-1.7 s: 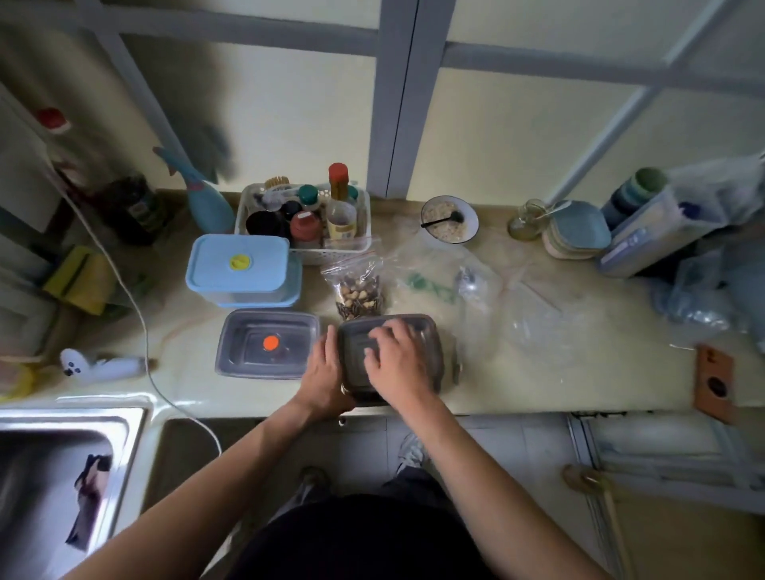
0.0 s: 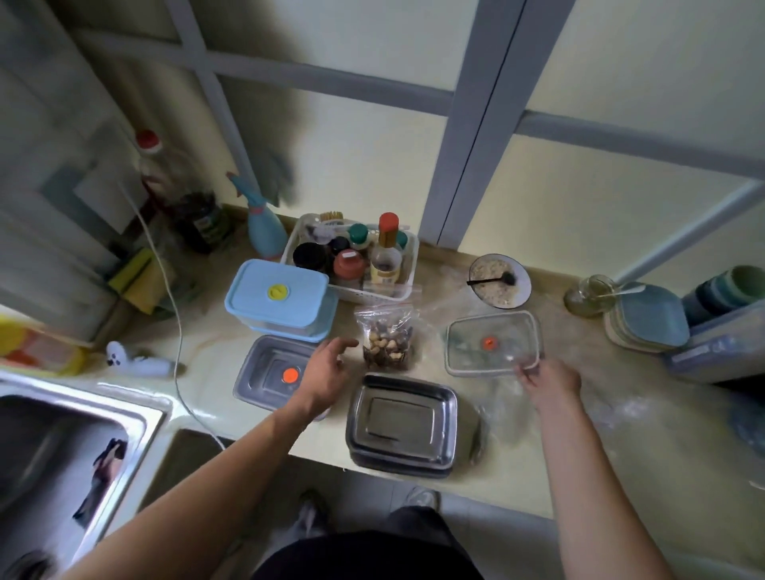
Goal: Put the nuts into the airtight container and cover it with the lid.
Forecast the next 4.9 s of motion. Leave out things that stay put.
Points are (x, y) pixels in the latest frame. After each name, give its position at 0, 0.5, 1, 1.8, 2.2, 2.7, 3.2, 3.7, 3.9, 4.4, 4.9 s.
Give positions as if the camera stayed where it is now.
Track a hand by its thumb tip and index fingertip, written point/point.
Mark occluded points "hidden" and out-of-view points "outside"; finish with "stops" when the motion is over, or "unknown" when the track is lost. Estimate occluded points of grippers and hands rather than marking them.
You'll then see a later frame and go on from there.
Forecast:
large clear lid with orange valve: (491, 343) (482, 354) (482, 354) (482, 354) (482, 354) (482, 354) (479, 353) (470, 343) (453, 334) (422, 389) (410, 415)
larger clear bag of nuts: (386, 341) (392, 340) (416, 341) (411, 421) (405, 425) stops
left hand: (354, 368)/(359, 350) (372, 353)/(383, 343) (384, 346)/(399, 337) (395, 436)/(391, 397) (393, 427)/(390, 390) (391, 422)/(397, 389) (398, 421)/(396, 389) (369, 391)/(370, 357) (374, 354)/(378, 343) (376, 380)/(382, 355) (376, 402)/(362, 371)
right hand: (535, 366)/(534, 358) (531, 386)/(532, 389) (433, 332)/(430, 335) (429, 383)/(432, 387) (425, 398)/(428, 408) (489, 376)/(480, 372) (507, 374)/(514, 388) (508, 360)/(505, 364) (495, 362)/(493, 362) (488, 393)/(465, 369) (450, 431)/(453, 395)

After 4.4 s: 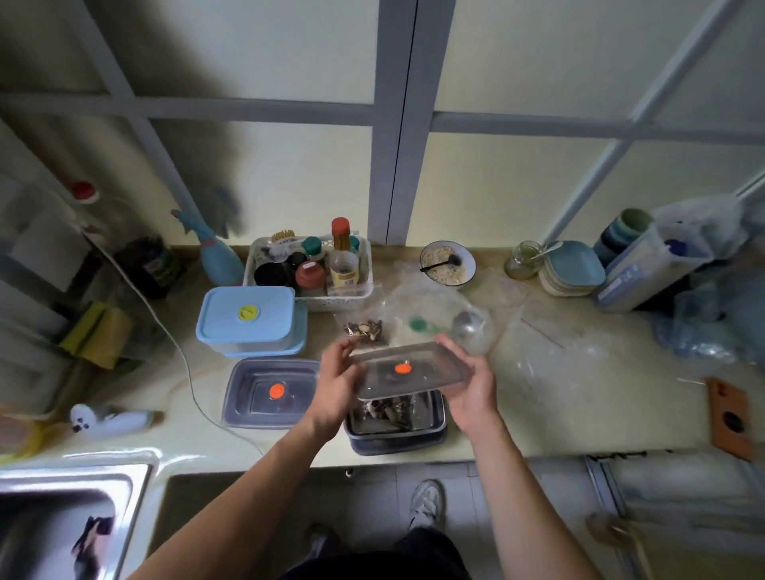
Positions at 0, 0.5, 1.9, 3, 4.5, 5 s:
large clear lid with orange valve: (404, 370) (399, 398) stops
left hand: (362, 365)/(362, 343) (365, 391)/(346, 368) (378, 451)/(372, 350) (384, 448)/(373, 355) (335, 353)/(322, 348) (338, 303)/(356, 318)
right hand: (461, 354)/(438, 340) (437, 397)/(432, 366) (432, 381)/(435, 355) (419, 383)/(438, 369) (374, 300)/(364, 300) (389, 300)/(379, 300)

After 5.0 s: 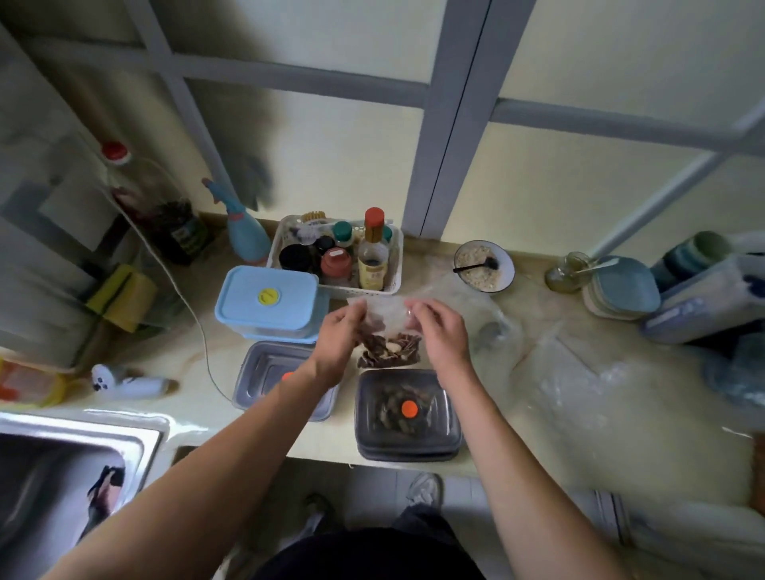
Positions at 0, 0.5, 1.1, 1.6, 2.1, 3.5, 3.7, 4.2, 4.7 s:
small steel container: (285, 383) (285, 383) (285, 383) (288, 385) (297, 392) stops
small clear lid with orange valve: (287, 378) (287, 378) (287, 378) (288, 381) (298, 388) (291, 339) (302, 338) (288, 294) (288, 294)
smaller clear bag of nuts: (388, 342) (398, 358) (414, 329) (374, 339) stops
left hand: (362, 302)/(378, 321) (371, 312)/(375, 328) (280, 381)/(290, 384) (244, 407)/(249, 409) (231, 426)/(244, 419) (256, 400)/(242, 402) (257, 400)/(241, 405) (257, 421)/(238, 417) (273, 421)/(234, 412)
right hand: (416, 307)/(406, 306) (389, 381)/(416, 369) (413, 335)/(425, 334) (307, 389)/(301, 382) (264, 426)/(283, 395) (303, 337)/(303, 337) (334, 302)/(322, 308) (347, 306)/(341, 304) (380, 341)/(388, 338)

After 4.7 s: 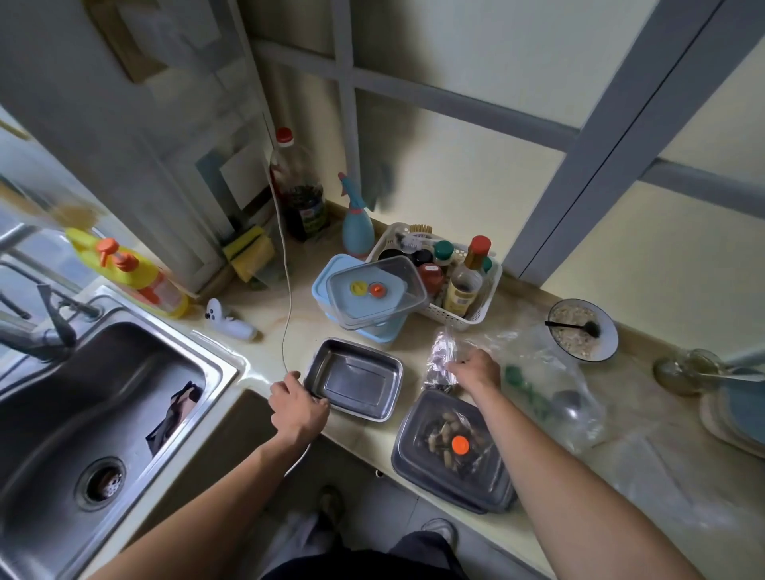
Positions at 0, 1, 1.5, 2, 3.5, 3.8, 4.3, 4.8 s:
small clear lid with orange valve: (377, 291) (377, 291) (377, 291) (377, 291) (374, 296) (369, 318) (354, 373) (352, 375)
smaller clear bag of nuts: (442, 362) (394, 362) (343, 380) (344, 372) (353, 380) stops
left hand: (326, 399)/(297, 378) (394, 351)/(391, 358) (345, 374)/(343, 380) (321, 377)/(309, 352) (341, 317)/(341, 325) (323, 332)/(328, 328) (306, 362)/(322, 343) (321, 361)/(320, 347)
right hand: (445, 365)/(454, 365) (419, 346)/(415, 357) (379, 363)/(376, 361) (350, 395)/(353, 373) (417, 336)/(420, 332) (440, 343)/(413, 343) (385, 368)/(388, 365) (378, 371)/(413, 357)

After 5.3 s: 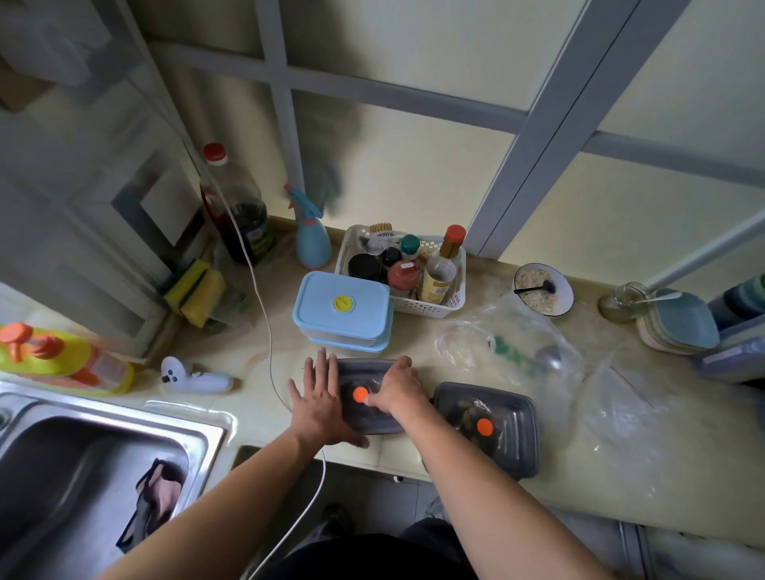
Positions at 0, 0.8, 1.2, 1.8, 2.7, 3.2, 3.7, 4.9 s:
large steel container: (483, 433) (483, 433) (483, 433) (483, 433) (482, 436) (488, 418) (396, 398) (347, 381)
large clear lid with orange valve: (484, 427) (484, 427) (484, 427) (484, 427) (483, 429) (489, 411) (396, 389) (346, 374)
small clear lid with orange valve: (360, 395) (360, 393) (358, 393) (357, 394) (378, 398) (378, 398) hidden hidden
larger clear bag of nuts: (477, 426) (477, 426) (477, 426) (477, 426) (485, 429) (492, 411) (399, 388) (343, 375)
left hand: (370, 443)/(327, 356) (349, 441)/(335, 353) (350, 440)/(335, 354) (371, 441)/(379, 370) (445, 398)/(429, 414) (438, 384)/(438, 401) (335, 370)/(339, 389) (287, 328)/(327, 352)
right hand: (363, 398)/(405, 366) (365, 365)/(396, 351) (364, 373)/(399, 354) (400, 359)/(397, 340) (526, 385)/(515, 405) (528, 365)/(519, 378) (436, 339)/(429, 353) (421, 340)/(383, 366)

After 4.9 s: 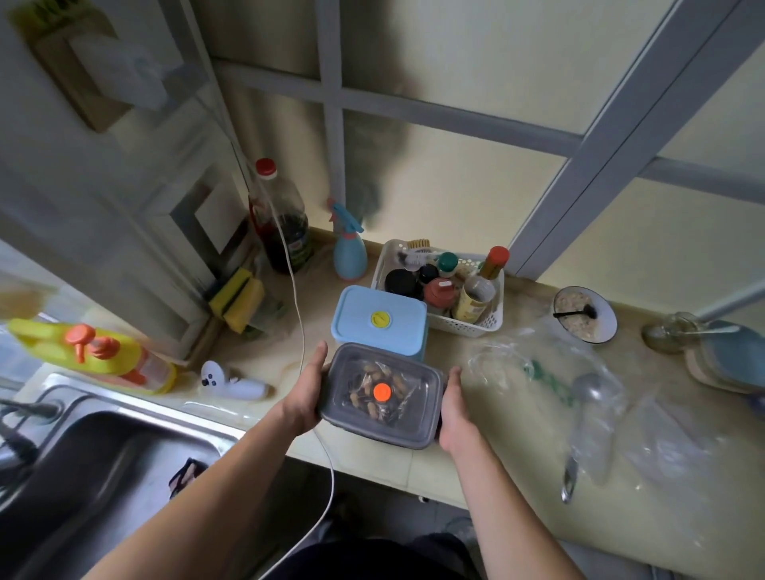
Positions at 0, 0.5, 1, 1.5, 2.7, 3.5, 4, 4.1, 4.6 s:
stack of blue lidded boxes: (380, 323) (380, 323) (381, 324) (381, 318) (471, 349) (511, 324) (417, 353) (402, 371) (398, 366)
left hand: (326, 342)/(363, 369) (328, 346)/(355, 367) (357, 321)/(356, 334) (354, 318)/(351, 323) (461, 328)/(431, 328) (475, 300)/(474, 323) (353, 337)/(363, 334) (345, 356)/(354, 362) (310, 360)/(323, 373)
right hand: (458, 362)/(416, 384) (444, 358)/(405, 381) (420, 332)/(424, 338) (415, 330)/(412, 334) (508, 367)/(493, 371) (564, 336)/(553, 350) (477, 370)/(468, 380) (460, 392)/(455, 395) (489, 383)/(447, 381)

